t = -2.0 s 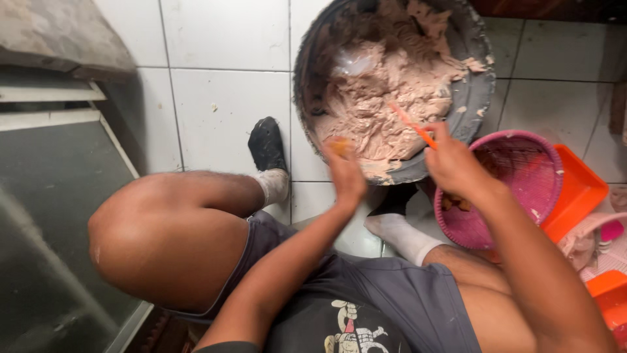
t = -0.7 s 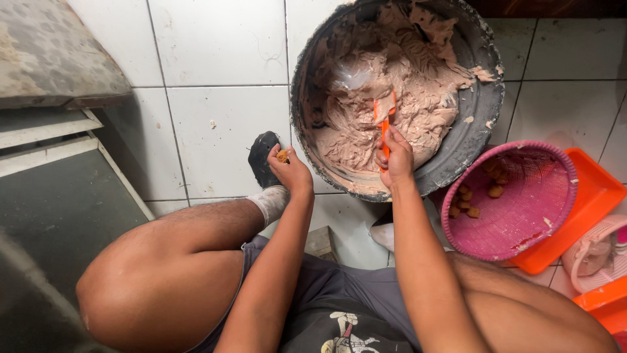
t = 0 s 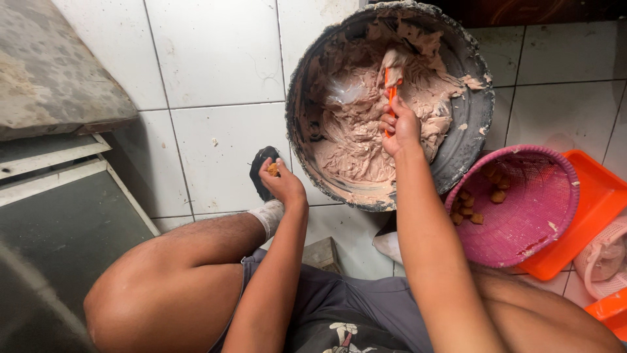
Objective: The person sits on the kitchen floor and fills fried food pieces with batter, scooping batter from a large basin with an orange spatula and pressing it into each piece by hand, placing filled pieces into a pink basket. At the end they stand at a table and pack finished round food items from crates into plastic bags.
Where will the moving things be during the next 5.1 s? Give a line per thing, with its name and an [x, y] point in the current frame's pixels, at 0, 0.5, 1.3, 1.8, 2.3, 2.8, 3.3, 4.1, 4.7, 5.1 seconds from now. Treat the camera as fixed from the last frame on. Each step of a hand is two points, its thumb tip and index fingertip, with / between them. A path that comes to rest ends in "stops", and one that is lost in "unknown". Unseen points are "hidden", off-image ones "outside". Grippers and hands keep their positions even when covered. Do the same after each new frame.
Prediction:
orange plastic spatula: [393, 86] [474, 104] [516, 199] [529, 196] [505, 212] [541, 213] [540, 203] outside [480, 187] [515, 186]
fried tofu piece: [273, 169] [327, 140] [477, 237] [483, 227] [471, 185] [486, 208] [401, 141] hidden hidden hidden
left hand: [277, 159]/[269, 160] [330, 143]/[311, 124] [470, 250]/[462, 207] [471, 226]/[478, 218] [458, 197]/[457, 178] [442, 209]/[469, 182] [405, 161]/[402, 137] [333, 58]/[322, 37] [322, 123]/[310, 104] [381, 176]/[373, 161]
right hand: [394, 91]/[385, 87] [482, 126]/[477, 133] [497, 246]/[496, 229] [506, 234]/[502, 224] [529, 246]/[530, 226] [553, 249]/[556, 225] [561, 238]/[578, 224] outside [481, 200]/[485, 200] [498, 197]/[501, 193]

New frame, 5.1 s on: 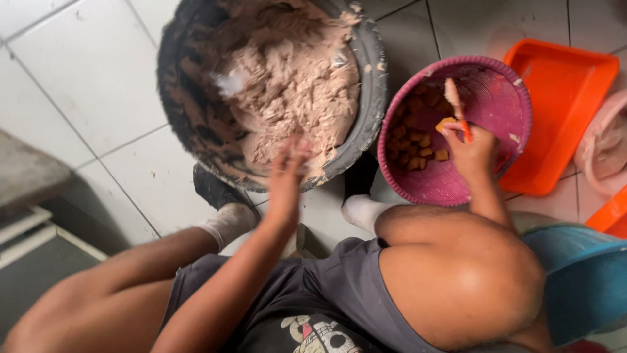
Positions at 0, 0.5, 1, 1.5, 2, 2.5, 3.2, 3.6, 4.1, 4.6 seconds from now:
orange plastic spatula: [458, 110] [350, 160] [253, 121] [218, 87] [249, 69] [421, 118] [448, 109] [398, 144] [393, 131] [397, 149]
fried tofu piece: [447, 126] [356, 199] [305, 202] [317, 201] [324, 187] [393, 172] [380, 194] [293, 135] [298, 155] [241, 123]
left hand: [299, 153]/[293, 139] [361, 196]/[372, 189] [302, 205]/[312, 203] [314, 206]/[328, 206] [319, 190]/[323, 179] [399, 178]/[413, 178] [379, 204]/[391, 181] [279, 139]/[289, 127] [302, 206]/[265, 115] [256, 148]/[223, 83]
right hand: [444, 128]/[448, 122] [368, 210]/[366, 200] [263, 133]/[259, 137] [216, 96]/[211, 96] [261, 91]/[257, 99] [400, 188]/[406, 156] [411, 181]/[419, 159] [421, 163]/[391, 169] [418, 164]/[427, 137] [428, 177]/[441, 151]

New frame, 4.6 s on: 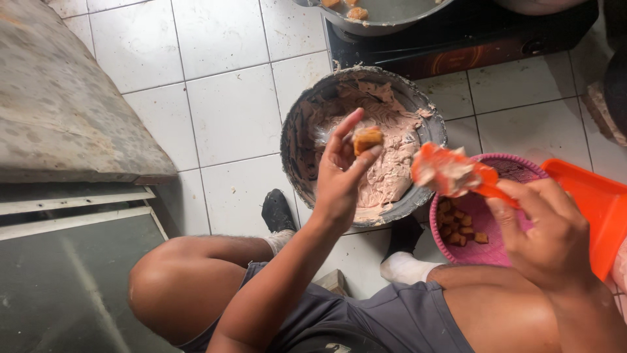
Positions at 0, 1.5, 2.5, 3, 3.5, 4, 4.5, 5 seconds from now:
orange plastic spatula: [468, 178] [505, 217] [548, 206] [516, 156] [492, 160] [457, 156] [449, 187] [533, 162]
fried tofu piece: hidden hidden [474, 208] [440, 183] [423, 172] [439, 164] [382, 149] [349, 52]
left hand: [374, 157]/[359, 119] [320, 161]/[319, 148] [455, 195]/[469, 204] [440, 186]/[433, 183] [420, 171]/[423, 169] [426, 194]/[427, 158] [391, 162]/[387, 143] [353, 66]/[347, 67]
right hand: [491, 199]/[501, 184] [475, 218]/[474, 220] [487, 221]/[482, 208] [456, 194]/[462, 180] [468, 188]/[463, 185] [474, 184]/[464, 172] [468, 208]/[477, 191] [532, 191]/[509, 187]

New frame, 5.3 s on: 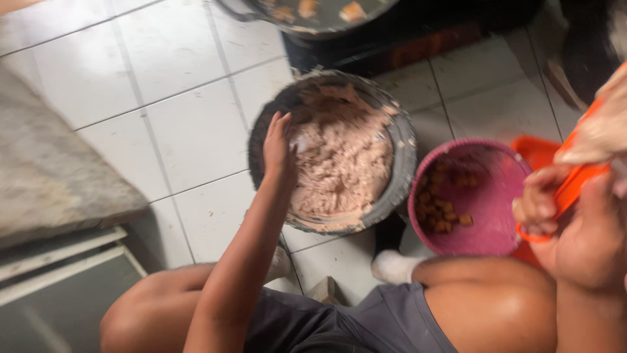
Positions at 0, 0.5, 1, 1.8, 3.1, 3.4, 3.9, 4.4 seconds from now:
orange plastic spatula: [586, 162] [488, 203] [478, 200] [466, 169] [424, 174] [412, 177] [412, 182] [425, 176]
fried tofu piece: hidden hidden [452, 213] [414, 213] [397, 188] [381, 177] [354, 172] [310, 37]
left hand: [285, 118]/[279, 111] [270, 153]/[273, 147] [302, 164]/[304, 156] [408, 222]/[400, 201] [387, 205]/[389, 193] [368, 197]/[377, 175] [357, 176]/[351, 164] [296, 58]/[285, 53]
right hand: [600, 180]/[541, 189] [464, 213]/[469, 216] [456, 215]/[460, 212] [411, 224]/[428, 212] [434, 208]/[410, 201] [427, 207]/[419, 181] [431, 205]/[435, 184] [443, 203]/[443, 182]

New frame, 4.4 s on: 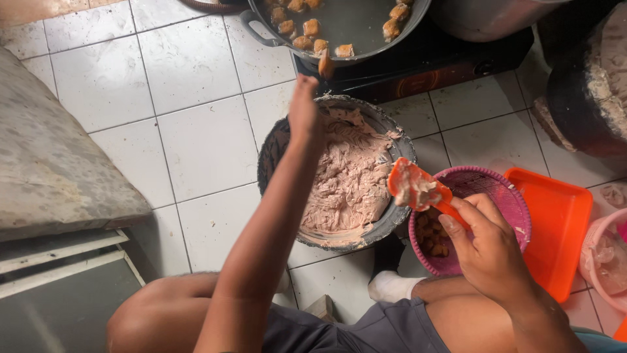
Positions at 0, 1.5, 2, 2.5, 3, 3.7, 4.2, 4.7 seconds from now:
orange plastic spatula: [429, 194] [457, 217] [420, 203] [307, 200] [293, 167] [405, 163] [455, 164] [439, 182]
fried tofu piece: hidden [449, 221] [415, 243] [271, 230] [276, 237] [382, 179] [412, 205] [375, 169]
left hand: [312, 82]/[301, 77] [342, 220]/[335, 201] [405, 223]/[420, 221] [271, 220]/[269, 223] [276, 228]/[276, 233] [385, 181]/[383, 175] [405, 204]/[407, 197] [364, 178]/[369, 176]
right hand: [445, 219]/[445, 201] [442, 228]/[448, 226] [425, 246]/[401, 200] [306, 208]/[303, 210] [288, 173]/[285, 167] [406, 193]/[405, 191] [438, 213]/[443, 200] [447, 202]/[429, 209]

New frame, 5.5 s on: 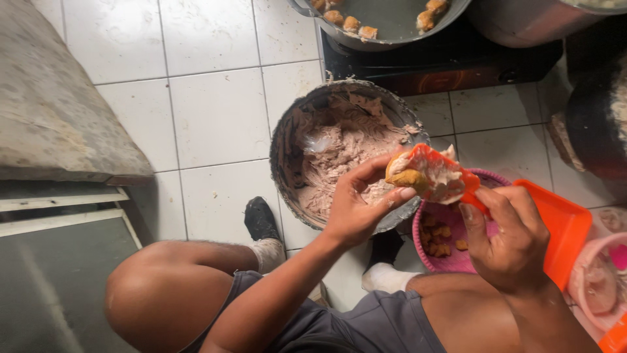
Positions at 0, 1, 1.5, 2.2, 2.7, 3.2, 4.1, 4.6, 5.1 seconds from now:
orange plastic spatula: [453, 182] [554, 173] [490, 231] [457, 221] [467, 218] [526, 183] [496, 159] [468, 163] [479, 168]
fried tofu piece: hidden hidden hidden hidden [446, 228] [486, 205] [430, 181] [439, 166] [431, 161]
left hand: [411, 194]/[410, 155] [359, 126]/[359, 103] [345, 186]/[338, 163] [360, 225]/[362, 213] [351, 225]/[357, 216] [478, 194]/[496, 202] [428, 178]/[432, 173] [437, 184]/[432, 141] [441, 180]/[428, 132]
right hand: [465, 200]/[475, 187] [536, 210]/[519, 204] [461, 235]/[474, 248] [437, 231]/[448, 236] [442, 224]/[453, 231] [490, 220]/[510, 221] [456, 187]/[470, 182] [470, 195]/[454, 186] [482, 188]/[496, 159]

